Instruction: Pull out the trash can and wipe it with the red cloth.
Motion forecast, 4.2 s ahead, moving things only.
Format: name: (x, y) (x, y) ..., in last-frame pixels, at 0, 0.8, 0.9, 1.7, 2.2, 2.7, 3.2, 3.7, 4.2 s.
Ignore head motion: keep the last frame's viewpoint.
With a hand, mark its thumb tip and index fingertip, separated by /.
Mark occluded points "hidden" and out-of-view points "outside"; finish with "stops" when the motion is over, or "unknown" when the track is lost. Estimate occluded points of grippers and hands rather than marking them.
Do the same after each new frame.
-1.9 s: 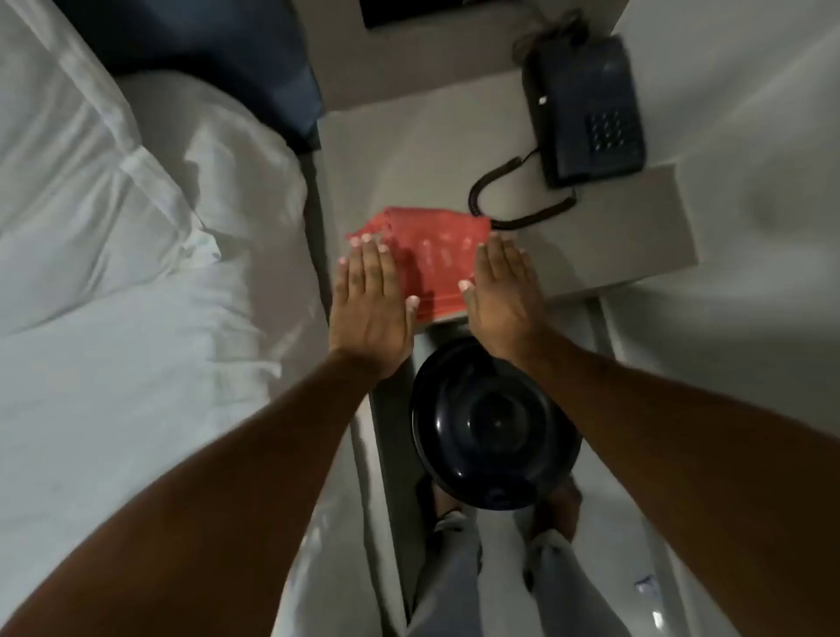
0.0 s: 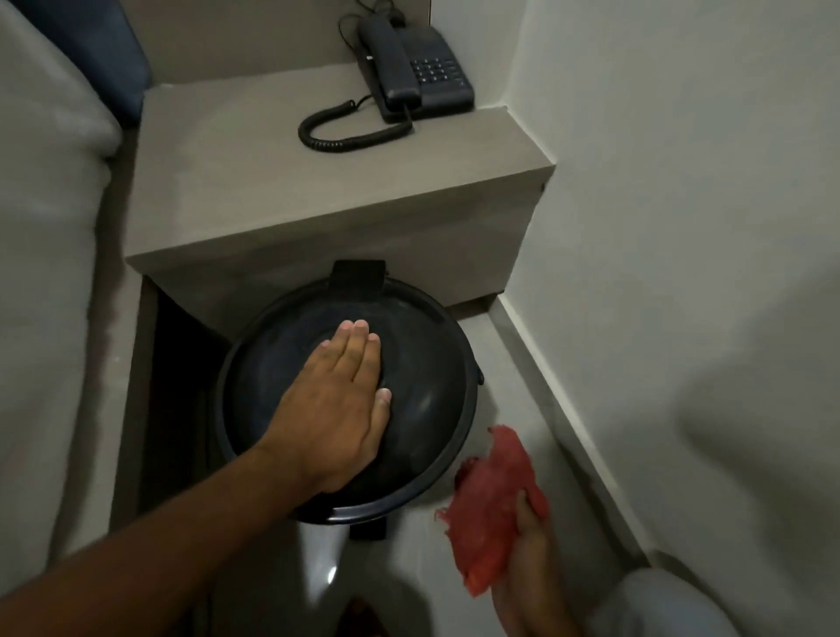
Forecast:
red cloth: (492, 506) (555, 522) (555, 512) (482, 457) (440, 394) (473, 399) (517, 448) (544, 445) (530, 418)
black pedal trash can: (349, 394) (424, 450) (424, 450) (419, 436) (408, 449) (461, 476) (470, 469) (456, 441) (477, 438)
left hand: (387, 389)/(369, 339) (455, 393)/(407, 311) (452, 379)/(405, 316) (441, 349)/(414, 283) (381, 388)/(365, 299) (406, 476)/(435, 350) (465, 436)/(466, 317) (521, 380)/(463, 289) (393, 510)/(445, 356)
right hand: (517, 475)/(491, 464) (569, 496)/(547, 462) (570, 495)/(546, 448) (443, 440)/(479, 393) (406, 345)/(410, 315) (485, 340)/(444, 363) (521, 400)/(491, 394) (537, 418)/(511, 399) (531, 388)/(519, 352)

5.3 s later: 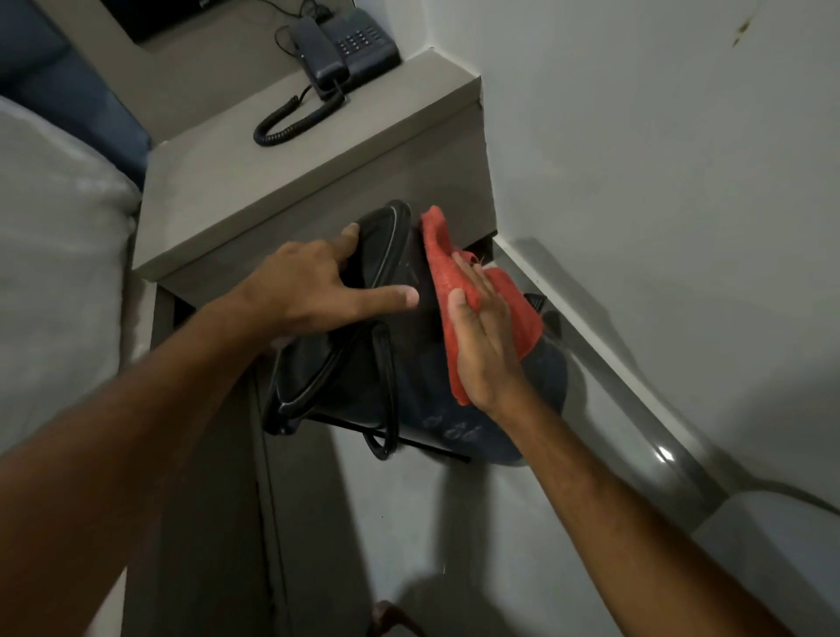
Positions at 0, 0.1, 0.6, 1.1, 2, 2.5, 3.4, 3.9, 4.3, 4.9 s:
red cloth: (472, 305) (476, 299) (534, 328) (541, 343) (509, 337) (500, 301) (500, 312) (493, 346) (500, 257) (406, 271)
black pedal trash can: (413, 348) (415, 342) (419, 338) (413, 338) (418, 315) (407, 322) (418, 352) (390, 340) (384, 336) (359, 327)
left hand: (407, 298)/(354, 223) (383, 365)/(360, 220) (382, 334)/(352, 213) (381, 318)/(337, 214) (407, 300)/(344, 209) (386, 335)/(350, 217) (279, 430)/(312, 313) (260, 398)/(320, 332) (272, 399)/(322, 329) (296, 397)/(328, 317)
right hand: (455, 285)/(456, 250) (444, 287)/(449, 239) (508, 314)/(507, 283) (502, 347)/(519, 313) (474, 346)/(502, 310) (483, 306)/(485, 269) (498, 303)/(484, 288) (493, 306)/(464, 301) (505, 219)/(462, 230) (339, 333)/(345, 306)

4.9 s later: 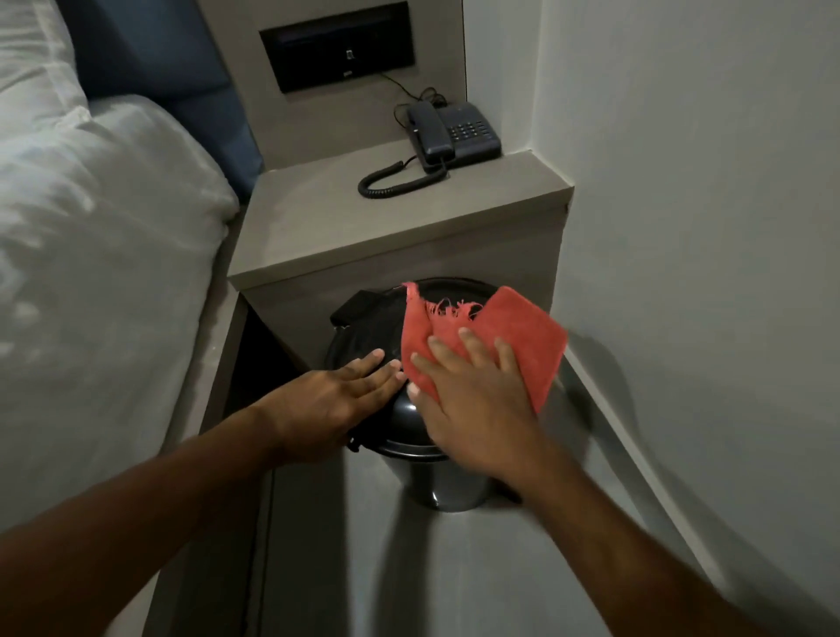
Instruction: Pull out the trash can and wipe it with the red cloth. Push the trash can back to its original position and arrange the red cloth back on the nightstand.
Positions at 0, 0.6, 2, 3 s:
red cloth: (483, 344) (499, 315) outside (296, 180)
left hand: (348, 435)/(402, 368) (353, 430)/(375, 388) outside (260, 172)/(248, 163)
right hand: (411, 386)/(414, 360) (478, 322)/(493, 298) outside (353, 181)/(345, 175)

